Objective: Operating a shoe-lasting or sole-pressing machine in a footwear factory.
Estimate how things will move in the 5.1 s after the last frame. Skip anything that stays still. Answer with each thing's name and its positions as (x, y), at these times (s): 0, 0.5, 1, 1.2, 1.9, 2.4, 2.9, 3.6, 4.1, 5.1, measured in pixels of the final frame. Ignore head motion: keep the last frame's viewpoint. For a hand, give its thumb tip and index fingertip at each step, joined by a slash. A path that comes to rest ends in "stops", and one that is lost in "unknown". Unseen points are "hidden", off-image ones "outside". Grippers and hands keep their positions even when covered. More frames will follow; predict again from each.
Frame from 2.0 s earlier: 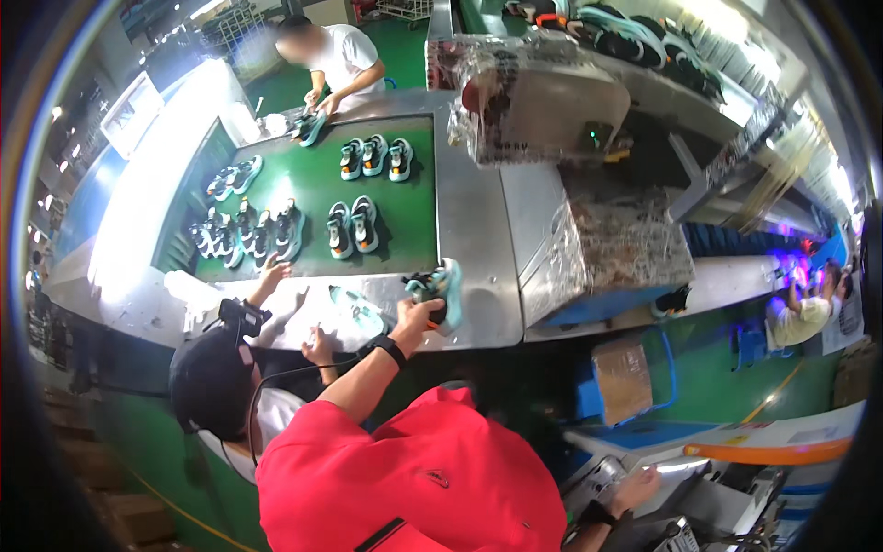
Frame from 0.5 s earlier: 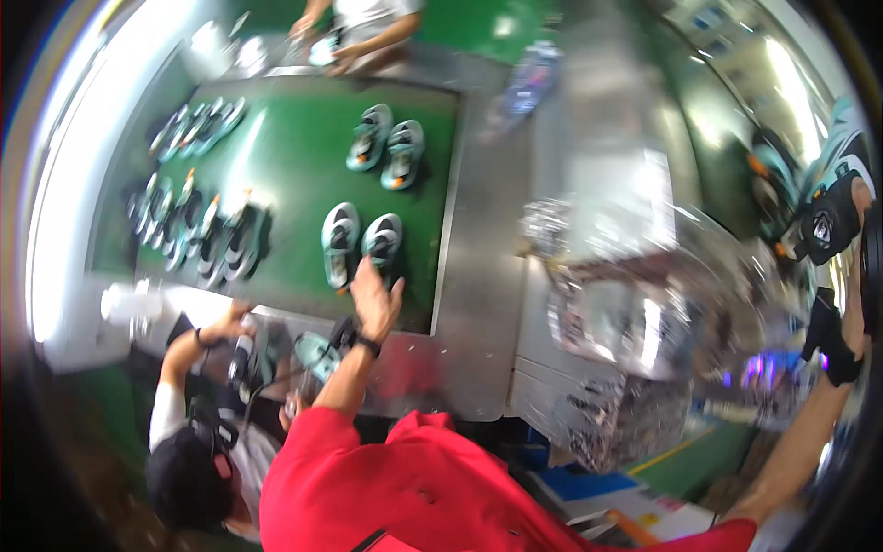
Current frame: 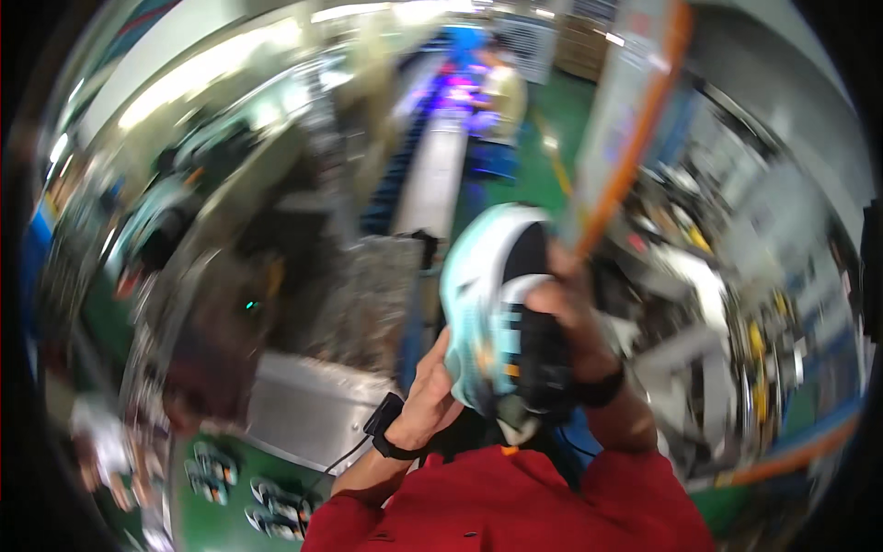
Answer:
black and mint sneaker: (505, 317) (709, 381) (751, 445) (766, 404) (715, 317) hidden hidden hidden hidden hidden
black and mint sneaker: hidden (755, 367) (721, 337) (722, 340) (638, 332) (576, 453) (325, 516) (196, 468) (198, 463) hidden
black and mint sneaker: hidden hidden hidden hidden hidden hidden hidden (213, 139) (186, 177) (731, 416)
left hand: (439, 368)/(475, 315) (706, 386)/(697, 367) (708, 360)/(701, 333) (711, 348)/(705, 348) (582, 375)/(571, 366) (531, 456)/(524, 455) (341, 493)/(341, 492) (238, 460)/(222, 468) (350, 454)/(357, 450) (732, 420)/(721, 397)
right hand: (529, 296)/(517, 227) (707, 398)/(718, 387) (752, 453)/(762, 453) (771, 410)/(779, 407) (704, 329)/(715, 319) (607, 390)/(605, 386) (475, 203)/(469, 192) (257, 128)/(250, 123) (213, 123)/(217, 121) (731, 428)/(735, 419)

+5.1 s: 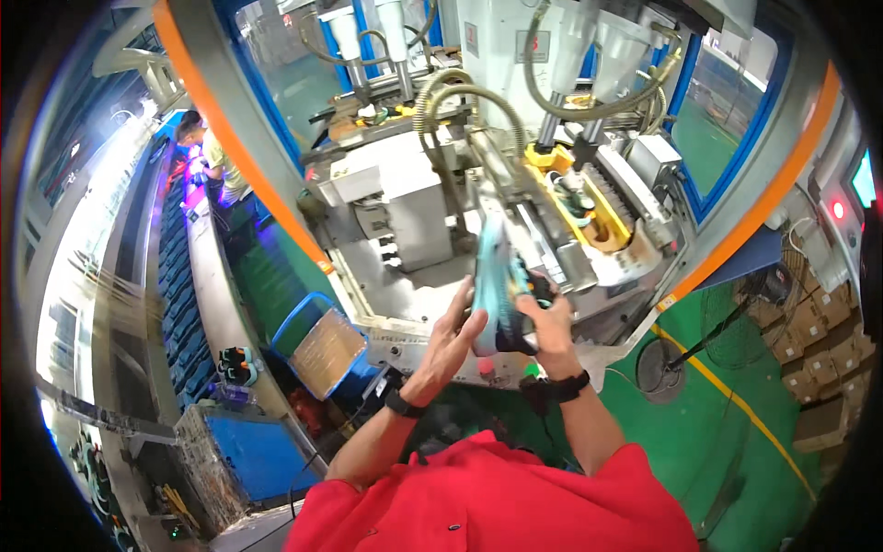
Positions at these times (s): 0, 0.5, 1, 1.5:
black and mint sneaker: (502, 287) (648, 297) (538, 186) (481, 174)
black and mint sneaker: (571, 195) (514, 181) (445, 215) (302, 323)
left hand: (485, 311)/(468, 279) (536, 209)/(503, 190) (449, 263)/(455, 259) (312, 381)/(311, 371)
right hand: (516, 301)/(527, 273) (659, 313)/(678, 293) (539, 169)/(556, 169) (473, 199)/(480, 181)

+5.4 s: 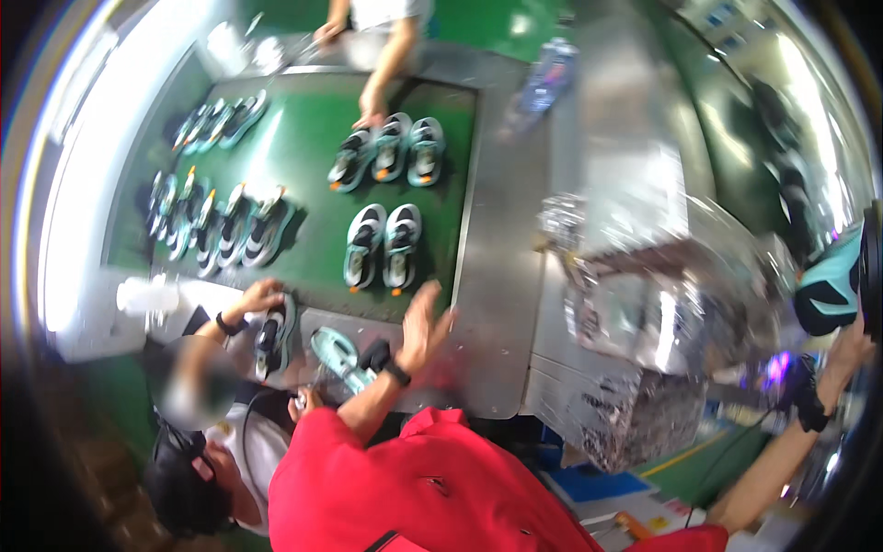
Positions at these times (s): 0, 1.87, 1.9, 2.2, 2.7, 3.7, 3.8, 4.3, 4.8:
black and mint sneaker: (832, 283) outside outside outside outside hidden hidden hidden hidden
black and mint sneaker: hidden outside outside outside outside (477, 262) (467, 228) (459, 138) (458, 140)
black and mint sneaker: hidden hidden hidden hidden hidden hidden hidden (797, 186) (850, 264)
left hand: (457, 315)/(441, 292) outside outside outside (551, 543)/(549, 535) (473, 266)/(465, 269) (472, 233)/(464, 236) (468, 170)/(449, 151) (538, 359)/(536, 362)
right hand: (848, 335)/(860, 325) outside outside outside outside (798, 348)/(821, 323) (802, 273)/(825, 238) (804, 224)/(823, 177) unknown

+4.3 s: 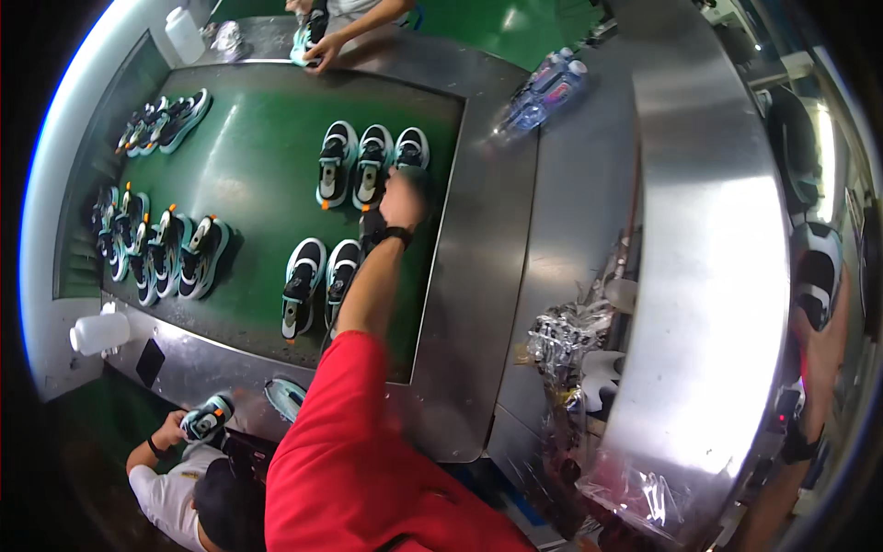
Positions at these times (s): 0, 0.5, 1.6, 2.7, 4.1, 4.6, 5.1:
black and mint sneaker: (815, 273) hidden outside outside hidden hidden hidden
black and mint sneaker: hidden hidden outside outside (426, 359) (428, 167) (433, 177)
black and mint sneaker: hidden hidden hidden hidden hidden (786, 142) (792, 205)
left hand: (422, 192)/(401, 169) (488, 432)/(486, 432) outside outside (422, 351)/(416, 346) (434, 209)/(425, 180) (445, 406)/(445, 405)

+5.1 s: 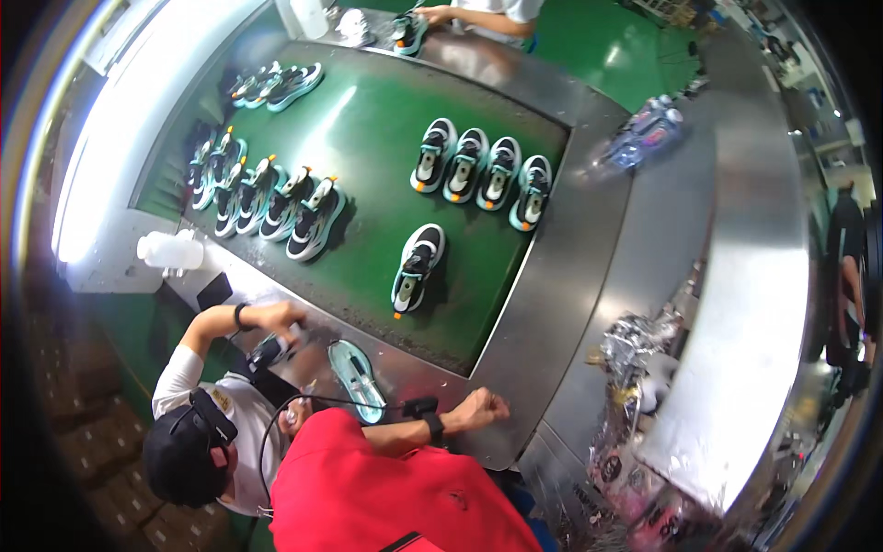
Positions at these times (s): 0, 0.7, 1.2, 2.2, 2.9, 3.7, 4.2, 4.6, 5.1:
black and mint sneaker: hidden hidden outside outside outside (442, 384) (437, 289) stops
black and mint sneaker: (844, 262) outside outside outside outside hidden hidden hidden hidden
left hand: (506, 412)/(505, 411) outside outside outside outside (445, 380)/(434, 366) (464, 348)/(452, 317) (415, 454)/(405, 432) (385, 469)/(375, 445)

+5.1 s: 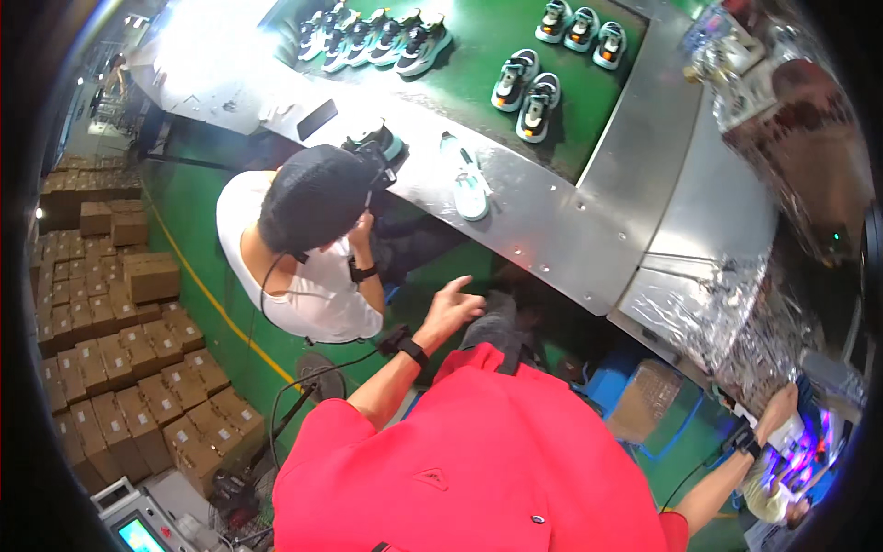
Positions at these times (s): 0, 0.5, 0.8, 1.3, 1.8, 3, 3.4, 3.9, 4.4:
left hand: (477, 299)/(467, 278) (582, 326)/(564, 286) (565, 311)/(546, 279) (637, 316)/(632, 260) (700, 380)/(725, 316) (703, 365)/(706, 293) (717, 367)/(727, 299) (712, 374)/(723, 303) (706, 375)/(718, 319)
right hand: (792, 385)/(790, 386) (798, 367)/(797, 368) (799, 362)/(798, 362) (798, 369)/(797, 368) (801, 365)/(800, 364) (800, 361)/(798, 360) stops

